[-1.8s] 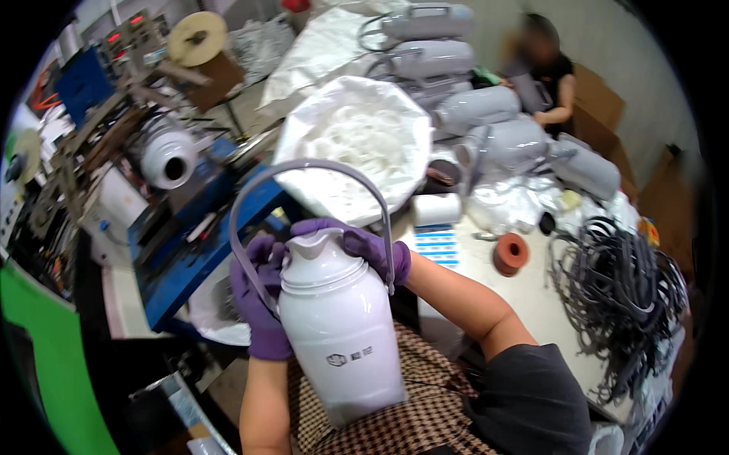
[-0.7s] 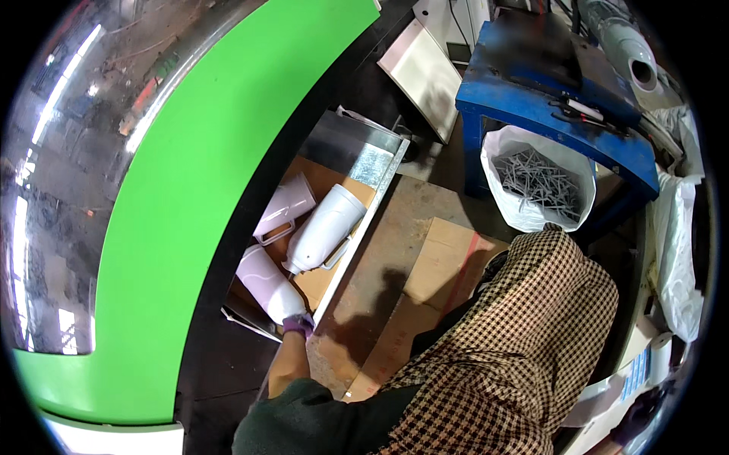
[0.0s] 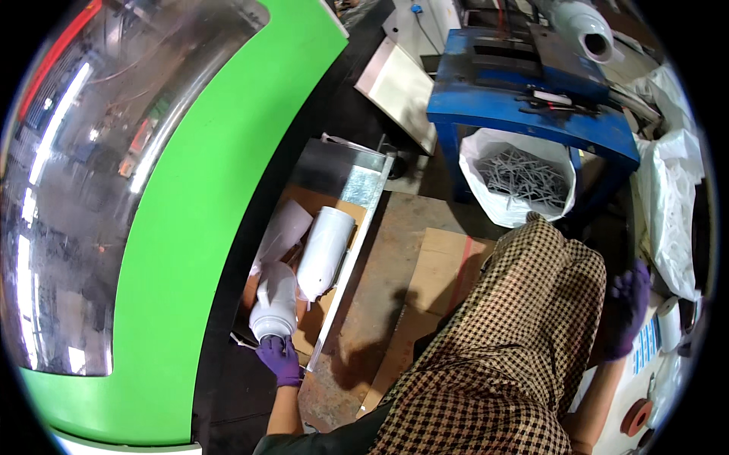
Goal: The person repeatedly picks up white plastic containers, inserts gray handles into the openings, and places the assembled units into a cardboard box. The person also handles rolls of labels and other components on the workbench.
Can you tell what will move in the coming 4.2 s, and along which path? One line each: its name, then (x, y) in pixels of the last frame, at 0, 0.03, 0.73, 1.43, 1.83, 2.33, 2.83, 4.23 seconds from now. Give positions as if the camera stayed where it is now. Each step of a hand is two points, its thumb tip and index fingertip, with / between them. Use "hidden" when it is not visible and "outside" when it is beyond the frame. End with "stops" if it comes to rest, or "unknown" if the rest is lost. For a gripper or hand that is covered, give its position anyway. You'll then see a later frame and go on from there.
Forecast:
white plastic jug: (275, 303) (277, 297) (520, 264) (524, 236) (556, 178) (513, 212) (531, 247) (569, 273)
white plastic ring: hidden hidden hidden hidden hidden (691, 241) (517, 269) hidden
thin plastic sprue: hidden hidden (500, 280) (519, 300) hidden hidden hidden hidden
left hand: (288, 338)/(281, 343) (291, 336)/(284, 339) (502, 301)/(512, 240) (522, 300)/(539, 269) (528, 193)/(507, 137) (497, 246)/(467, 187) (520, 283)/(526, 228) (500, 358)/(513, 367)
right hand: (639, 278)/(635, 260) (630, 273)/(626, 257) (513, 289)/(513, 257) (497, 319)/(508, 297) (586, 265)/(595, 234) (682, 229)/(687, 228) (518, 293)/(520, 279) (628, 357)/(633, 358)

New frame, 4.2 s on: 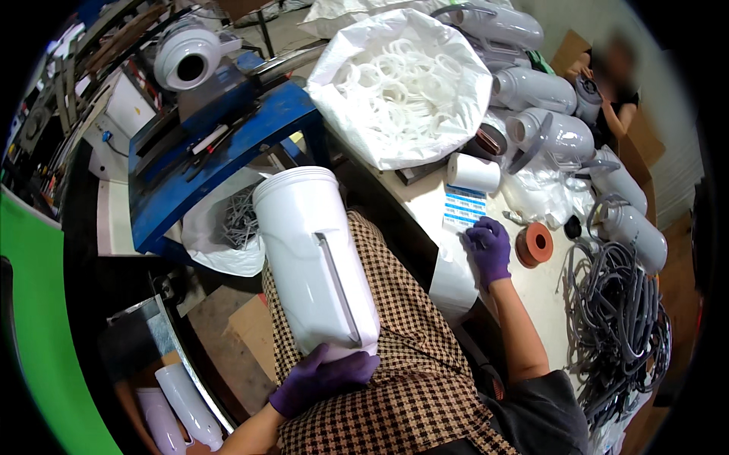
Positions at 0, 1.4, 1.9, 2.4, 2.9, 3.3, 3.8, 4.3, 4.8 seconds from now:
white plastic jug: (317, 267) (153, 259) (184, 48) (123, 93) stops
white plastic jug: (188, 57) (204, 98) (358, 312) (420, 302) (315, 276) (320, 289) (317, 295) (325, 293) (298, 308)
gray curved plastic handle: hidden hidden hidden hidden hidden (619, 264) (594, 269) (411, 14) (282, 90)
left hand: (347, 366)/(362, 362) (173, 358)/(139, 353) (212, 92)/(222, 64) (356, 250)/(394, 180) (251, 153)/(274, 154) (241, 184)/(264, 178) (244, 190)/(266, 184) (244, 184)/(277, 181) (244, 222)/(248, 175)
right hand: (466, 237)/(471, 233) (272, 173)/(276, 152) (419, 286)/(435, 259) (412, 267)/(432, 169) (585, 269)/(586, 264) (609, 293)/(613, 293) (602, 296)/(597, 287) (483, 174)/(474, 126) (352, 173)/(339, 157)

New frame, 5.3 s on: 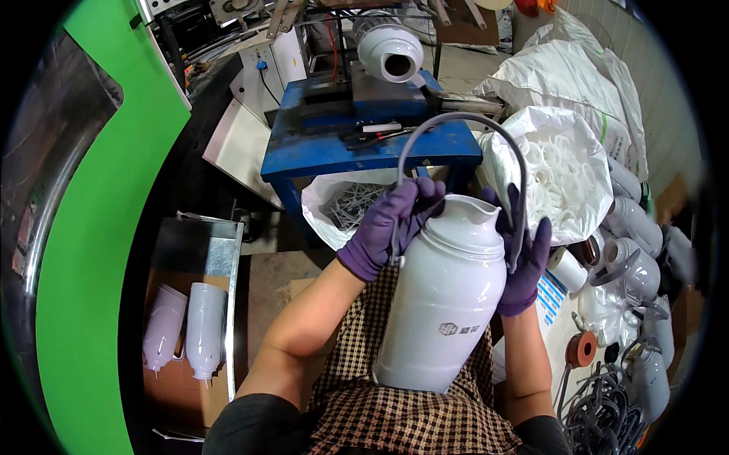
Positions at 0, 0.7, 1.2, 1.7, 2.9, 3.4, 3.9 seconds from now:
white plastic jug: (440, 298) (433, 308) (435, 307) (436, 306) (464, 305) hidden hidden
gray curved plastic handle: (461, 116) (470, 129) (464, 109) (472, 127) (531, 157) hidden hidden
left hand: (409, 188)/(426, 190) (435, 224)/(434, 213) (388, 181)/(418, 198) (393, 156)/(431, 208) (435, 199)/(447, 194) (311, 282)/(308, 270) (185, 370)/(196, 359)
right hand: (550, 220)/(508, 190) (519, 209)/(477, 204) (517, 210)/(473, 206) (498, 199)/(470, 194) (542, 240)/(531, 219) (649, 321)/(649, 309) unknown

